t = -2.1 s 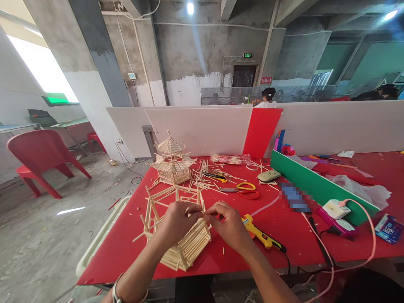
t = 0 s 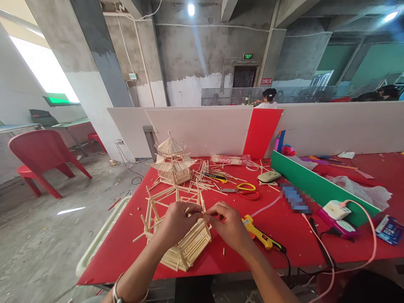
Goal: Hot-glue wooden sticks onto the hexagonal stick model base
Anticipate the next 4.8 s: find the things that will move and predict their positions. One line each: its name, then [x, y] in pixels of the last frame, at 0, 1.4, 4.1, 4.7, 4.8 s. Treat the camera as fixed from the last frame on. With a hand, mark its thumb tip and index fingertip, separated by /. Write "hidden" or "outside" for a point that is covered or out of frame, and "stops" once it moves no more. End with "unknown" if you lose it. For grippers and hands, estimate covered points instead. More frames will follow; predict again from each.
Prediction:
short wooden stick: [203, 215] [203, 215] hidden outside [205, 299]
left hand: [200, 215]/[206, 215] [201, 215]/[205, 212] outside [214, 296]/[210, 287] [206, 292]/[202, 288]
right hand: [204, 216]/[205, 218] [204, 215]/[203, 216] [214, 273]/[205, 256] [199, 269]/[198, 284] [210, 252]/[198, 256]

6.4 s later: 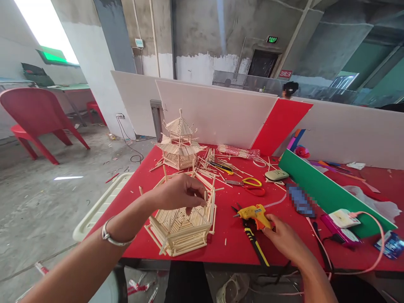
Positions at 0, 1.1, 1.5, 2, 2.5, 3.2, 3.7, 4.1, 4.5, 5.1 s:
yellow hot glue gun: hidden [229, 193] [226, 194] [227, 194] [227, 194] [228, 194] [231, 193] [242, 192] [261, 196] [251, 209]
left hand: [207, 204]/[205, 208] [206, 202]/[204, 204] [206, 203]/[205, 206] [207, 204]/[207, 207] [206, 203]/[206, 206] [207, 202]/[207, 206] [206, 204]/[205, 207] [207, 206]/[206, 209] [209, 208]/[209, 213] [210, 211]/[208, 217]

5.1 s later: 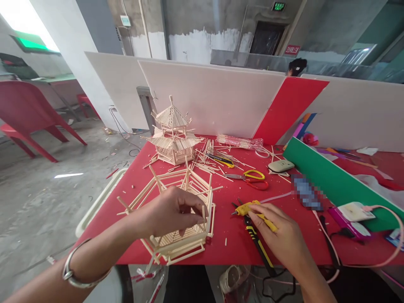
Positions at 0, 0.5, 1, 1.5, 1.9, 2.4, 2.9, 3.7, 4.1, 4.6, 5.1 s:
yellow hot glue gun: [254, 211] [262, 218] stops
short wooden stick: [204, 218] [203, 223] [204, 229] [206, 230] [206, 228] [206, 227] stops
left hand: [205, 222]/[203, 227] [207, 229]/[206, 233] [206, 230]/[205, 233] [206, 232]/[207, 233] [202, 230]/[200, 230] [201, 230]/[203, 233] [201, 232]/[202, 236] [200, 231]/[201, 235] [200, 230]/[202, 233] [202, 232]/[202, 234] [199, 228]/[202, 230]
right hand: [253, 217]/[249, 209] [205, 223]/[198, 214] [206, 225]/[199, 224] [207, 227]/[200, 225] [208, 228]/[201, 227] [209, 230]/[202, 226] [215, 230]/[208, 225] [214, 231]/[208, 230] [210, 228]/[204, 225] [213, 229]/[206, 224] [217, 228]/[212, 223]

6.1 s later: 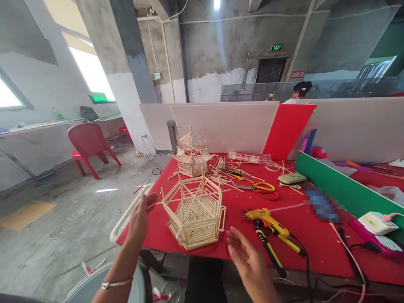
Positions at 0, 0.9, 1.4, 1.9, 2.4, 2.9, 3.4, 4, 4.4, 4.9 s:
hexagonal wooden stick model base: [194, 212] [194, 212] [194, 212] [194, 212] [201, 214] [200, 214] [203, 214] stops
left hand: [145, 192]/[156, 195] [160, 220]/[167, 218] [165, 217]/[169, 212] [161, 195]/[175, 196] [166, 215]/[177, 210] [170, 233]/[175, 223] [178, 242]/[179, 229] [173, 228]/[174, 224] [180, 208]/[186, 205] [167, 214]/[166, 203]
right hand: [230, 245]/[229, 229] [233, 247]/[235, 223] unknown

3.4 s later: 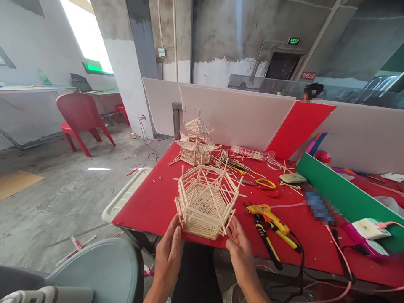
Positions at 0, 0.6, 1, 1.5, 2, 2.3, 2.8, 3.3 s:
left hand: [179, 228]/[179, 215] [177, 215]/[178, 210] [189, 195]/[194, 192] [168, 199]/[167, 188] [179, 219]/[181, 198] [183, 231]/[177, 211] [187, 224]/[187, 218] [223, 197]/[222, 190]
right hand: [227, 239]/[233, 213] [249, 243]/[248, 227] [282, 225]/[278, 212] [256, 250]/[250, 231] [231, 240]/[227, 218] [230, 226]/[231, 202] [277, 227]/[272, 212] [269, 216]/[274, 211]

